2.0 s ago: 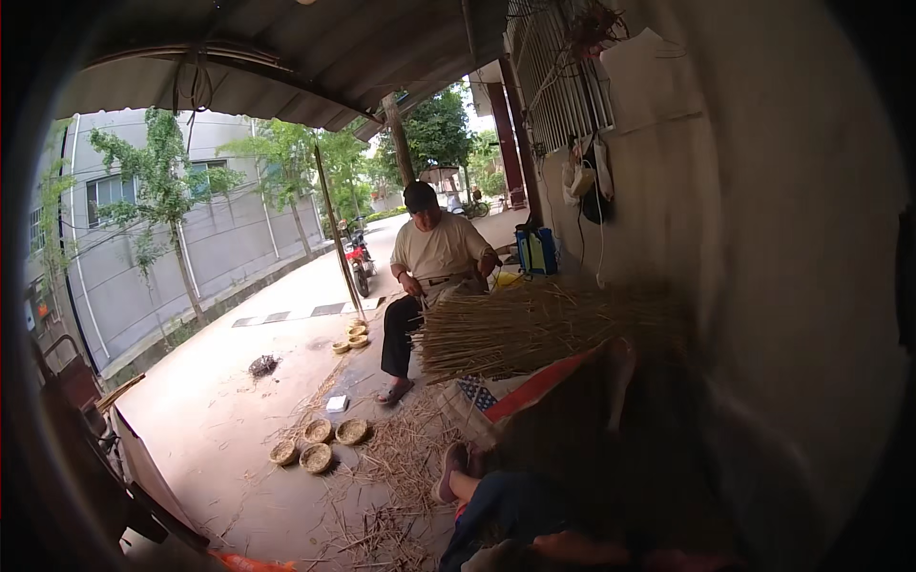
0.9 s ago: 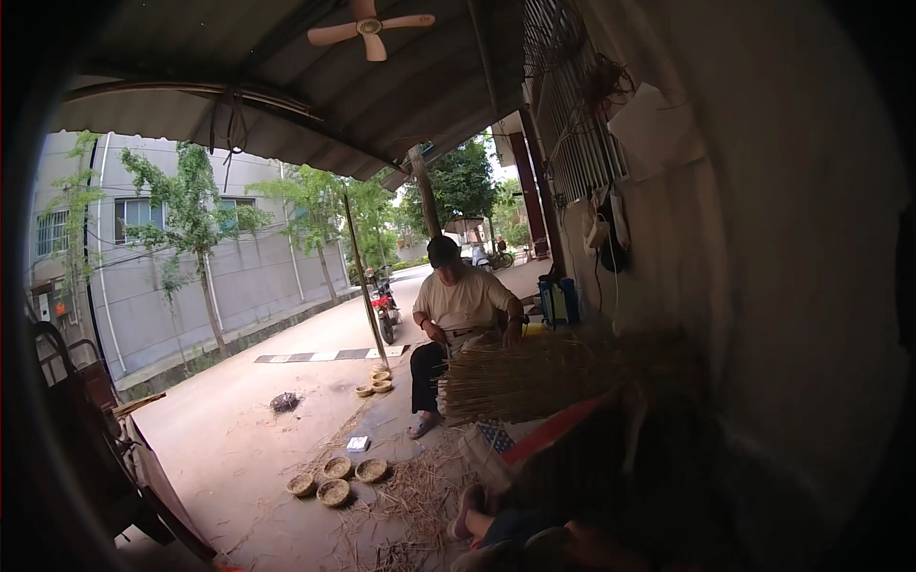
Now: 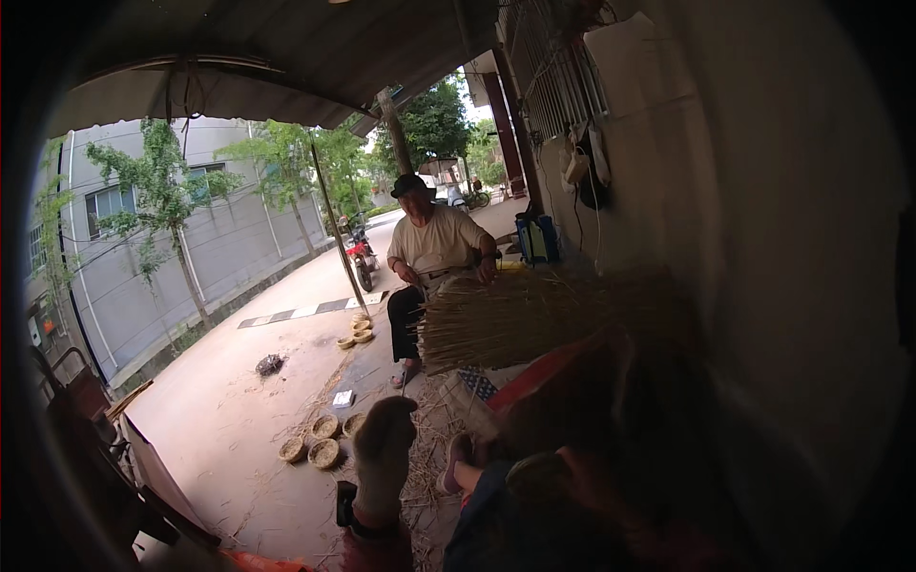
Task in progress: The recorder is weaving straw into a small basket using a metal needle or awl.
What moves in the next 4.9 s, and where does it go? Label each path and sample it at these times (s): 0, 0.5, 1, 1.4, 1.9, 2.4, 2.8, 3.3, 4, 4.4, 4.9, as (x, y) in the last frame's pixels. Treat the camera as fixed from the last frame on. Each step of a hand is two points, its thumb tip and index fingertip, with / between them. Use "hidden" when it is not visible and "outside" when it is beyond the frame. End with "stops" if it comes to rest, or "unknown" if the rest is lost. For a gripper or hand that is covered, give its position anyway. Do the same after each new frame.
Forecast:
small coiled straw basket with loose straw tail: (538, 479) (540, 464) (542, 469) (537, 486) (549, 466) (531, 493) (530, 487) (541, 478) (533, 473) (533, 478) (517, 516)
long metal needle: hidden hidden hidden hidden hidden hidden (535, 447) (556, 445) hidden hidden (513, 486)
left hand: (407, 420)/(413, 405) (502, 480)/(508, 468) (510, 484)/(518, 465) (522, 494)/(524, 483) (518, 480)/(508, 469) (480, 465)/(478, 448) (497, 482)/(492, 471) (523, 478)/(529, 462) (542, 504)/(554, 486) (537, 511)/(549, 491) (505, 464)/(511, 455)
right hand: (553, 479)/(558, 461) (550, 462)/(557, 450) (546, 469)/(557, 456) (546, 489)/(553, 476) (554, 467)/(565, 459) (547, 487)/(551, 471) (552, 484)/(547, 465) (555, 480)/(556, 471) (542, 474)/(557, 464) (536, 478)/(548, 468) (524, 520)/(532, 498)

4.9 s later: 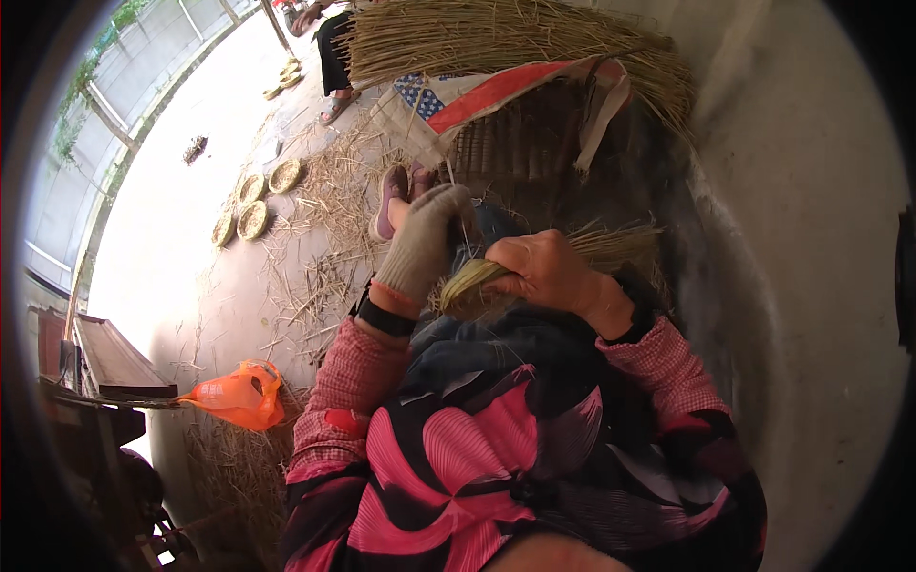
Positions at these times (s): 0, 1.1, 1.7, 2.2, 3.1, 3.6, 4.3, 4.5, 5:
small coiled straw basket with loose straw tail: (474, 287) (496, 331) (495, 328) (475, 337) (504, 318) (519, 307) (535, 297) (530, 283) (523, 313)
long metal needle: (467, 239) hidden (477, 309) hidden hidden hidden hidden hidden hidden
left hand: (457, 206)/(465, 194) (401, 267)/(415, 288) (473, 319)/(466, 302) (463, 322)/(455, 307) (333, 244)/(333, 239) (347, 220)/(361, 215) (299, 211)/(325, 205) (330, 204)/(353, 209) (485, 335)/(499, 310)
right hand: (482, 295)/(494, 262) (499, 301)/(511, 305) (499, 299)/(515, 293) (477, 306)/(492, 307) (496, 299)/(507, 297) (531, 273)/(532, 279) (547, 264)/(553, 270) (545, 245)/(550, 252) (536, 275)/(536, 281)

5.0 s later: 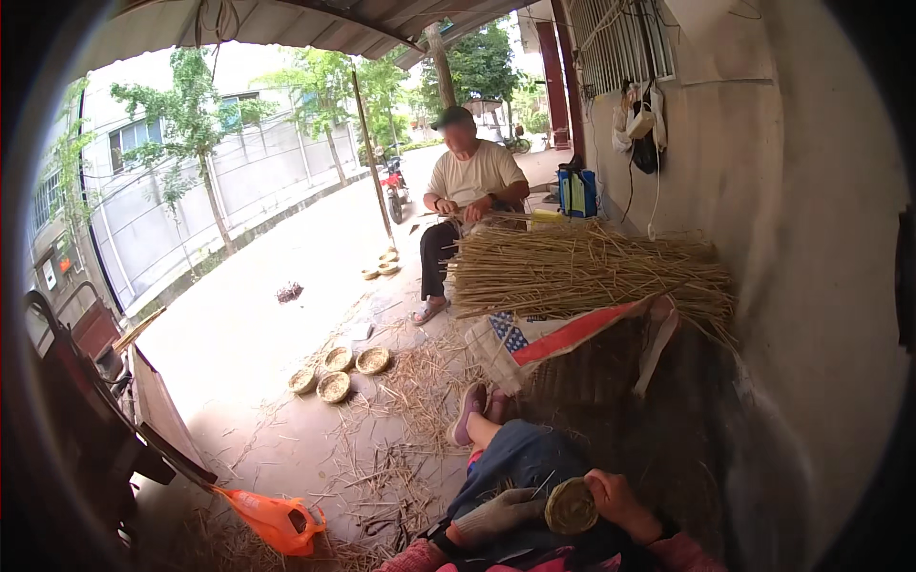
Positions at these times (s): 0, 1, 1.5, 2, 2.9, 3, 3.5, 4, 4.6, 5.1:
small coiled straw basket with loose straw tail: (571, 506) (578, 496) (578, 472) (566, 495) (559, 500) (556, 507) (547, 499) (549, 506) (552, 500) (533, 509)
long metal needle: hidden (523, 446) hidden hidden hidden hidden (570, 458) (565, 465) (545, 467) (530, 467)
left hand: (536, 521)/(551, 503) (531, 477)/(535, 469) (422, 415)/(428, 417) (446, 441)/(445, 432) (520, 505)/(523, 498) (522, 506)/(525, 498) (515, 444)/(516, 419) (522, 479)/(525, 487) (522, 514)/(534, 499) (528, 437)/(529, 440)
right hand: (585, 477)/(585, 482) (588, 470)/(586, 474) (589, 445)/(593, 450) (574, 469)/(583, 473) (567, 474)/(580, 480) (556, 482)/(571, 486) (557, 485)/(569, 480) (558, 490)/(568, 484) (547, 494)/(565, 481) (534, 508)/(552, 490)

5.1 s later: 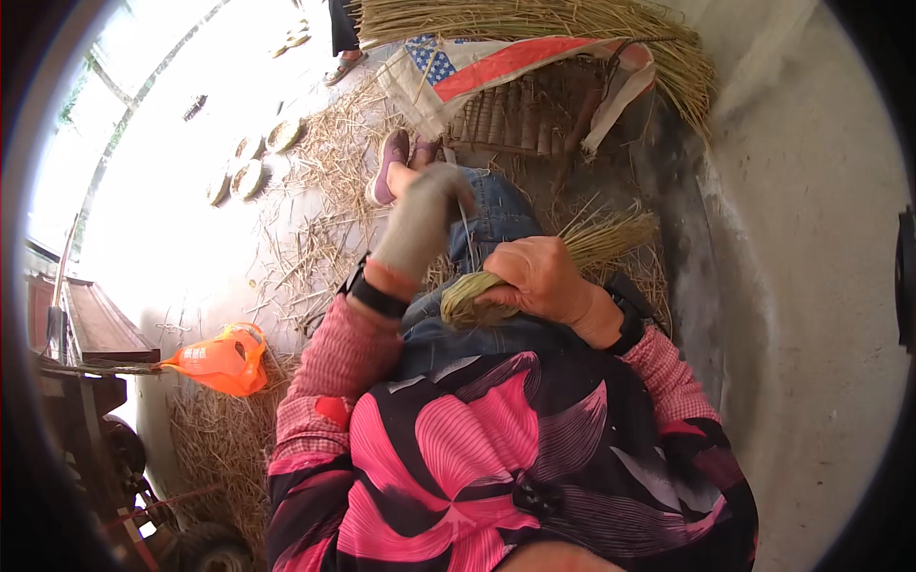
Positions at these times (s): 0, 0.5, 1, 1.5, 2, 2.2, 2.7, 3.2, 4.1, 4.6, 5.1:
small coiled straw basket with loose straw tail: (477, 300) (510, 293) (499, 307) (499, 300) (493, 302) (492, 303) (489, 305) (486, 307) (514, 285) (516, 285) (509, 288)
long metal needle: (468, 237) (448, 260) (468, 260) (490, 261) hidden hidden hidden hidden (446, 217) (495, 262) (509, 249)
left hand: (463, 193)/(465, 197) (428, 270)/(428, 257) (410, 232)/(403, 258) (489, 284)/(477, 272) (470, 293)/(461, 282) (480, 309)/(482, 266) (485, 296)/(478, 264) (437, 289)/(443, 278) (422, 238)/(425, 224) (467, 289)/(470, 278) (461, 289)/(470, 279)
right hand: (477, 298)/(500, 272) (508, 272)/(520, 263) (503, 271)/(514, 279) (514, 268)/(523, 263) (502, 282)/(513, 281) (507, 282)/(517, 273) (506, 290)/(513, 284) (503, 275)/(512, 280) (523, 248)/(539, 259) (521, 248)/(537, 261) (509, 258)/(527, 264)

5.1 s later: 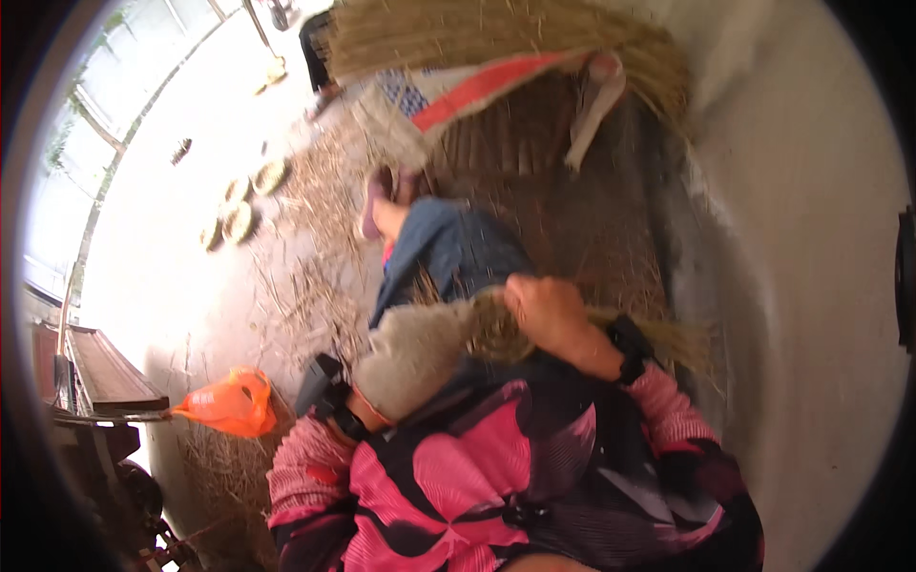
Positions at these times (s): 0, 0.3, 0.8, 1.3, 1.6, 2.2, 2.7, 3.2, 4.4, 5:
small coiled straw basket with loose straw tail: (497, 325) (506, 329) (497, 332) (488, 335) (491, 333) (473, 338) (493, 329) (488, 339) (493, 320) (495, 320)
long metal needle: (492, 288) (499, 279) (510, 266) (507, 269) (504, 277) (488, 269) hidden hidden hidden (470, 308)
left hand: (449, 332)/(457, 321) (480, 333)/(486, 307) (492, 272)/(499, 234) (445, 311)/(450, 316) (476, 327)/(475, 312) (469, 299)/(471, 283) (428, 267)/(445, 265) (394, 261)/(404, 293) (394, 289)/(392, 279) (452, 319)/(448, 310)
right hand: (494, 295)/(513, 297) (493, 299)/(516, 301) (493, 326)/(495, 315) (496, 317)/(512, 306) (489, 310)/(507, 304) (479, 333)/(494, 310) (493, 316)/(508, 297) (487, 312)/(497, 307) (498, 287)/(517, 292) (502, 286)/(522, 293)

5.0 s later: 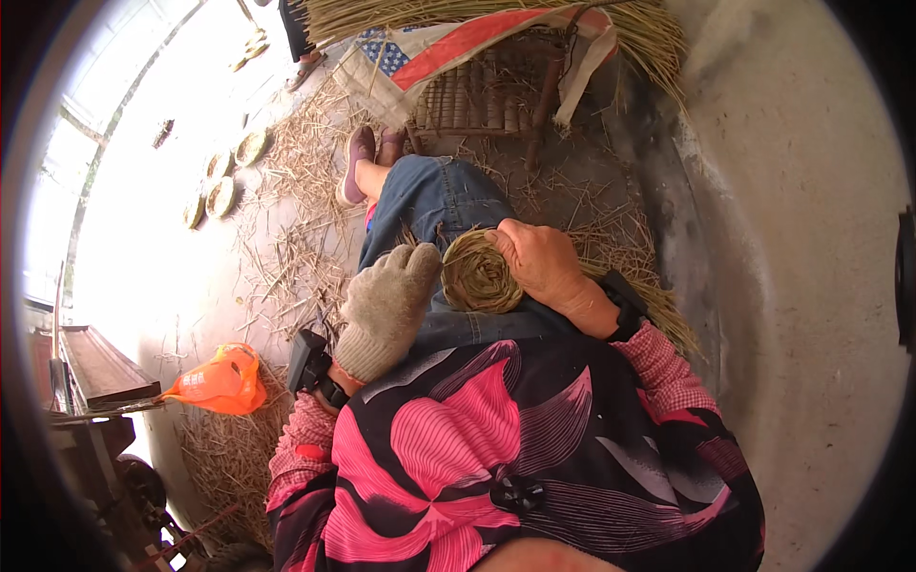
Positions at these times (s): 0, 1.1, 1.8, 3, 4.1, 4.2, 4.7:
small coiled straw basket with loose straw tail: (481, 272) (479, 277) (482, 282) (481, 276) (486, 293) (479, 291) (464, 290)
long metal needle: (454, 259) hidden hidden hidden (480, 282) (464, 271) hidden
left hand: (434, 271)/(430, 261) (451, 280)/(446, 269) (463, 273)/(462, 259) (403, 177)/(417, 189) (461, 269)/(450, 254) (460, 279)/(447, 263) (436, 271)/(424, 261)
right hand: (488, 235)/(509, 243) (480, 246)/(503, 244) (479, 258)/(498, 249) (480, 266)/(495, 243) (474, 261)/(478, 252) (478, 266)/(488, 256) (460, 258)/(481, 258)

